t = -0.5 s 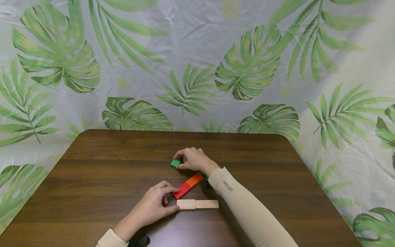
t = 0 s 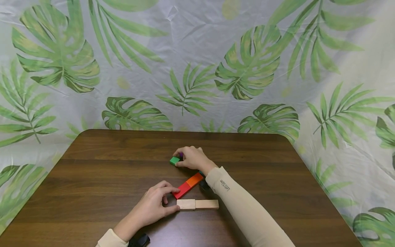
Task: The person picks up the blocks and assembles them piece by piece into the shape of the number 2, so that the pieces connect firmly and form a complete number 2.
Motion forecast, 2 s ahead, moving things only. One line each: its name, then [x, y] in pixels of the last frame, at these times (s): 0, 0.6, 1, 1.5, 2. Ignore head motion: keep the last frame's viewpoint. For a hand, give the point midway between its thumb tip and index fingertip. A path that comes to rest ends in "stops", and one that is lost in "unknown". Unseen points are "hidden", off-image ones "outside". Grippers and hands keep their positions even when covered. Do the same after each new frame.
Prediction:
right hand: [177, 160] [178, 159] [178, 158] [178, 157] [185, 151]

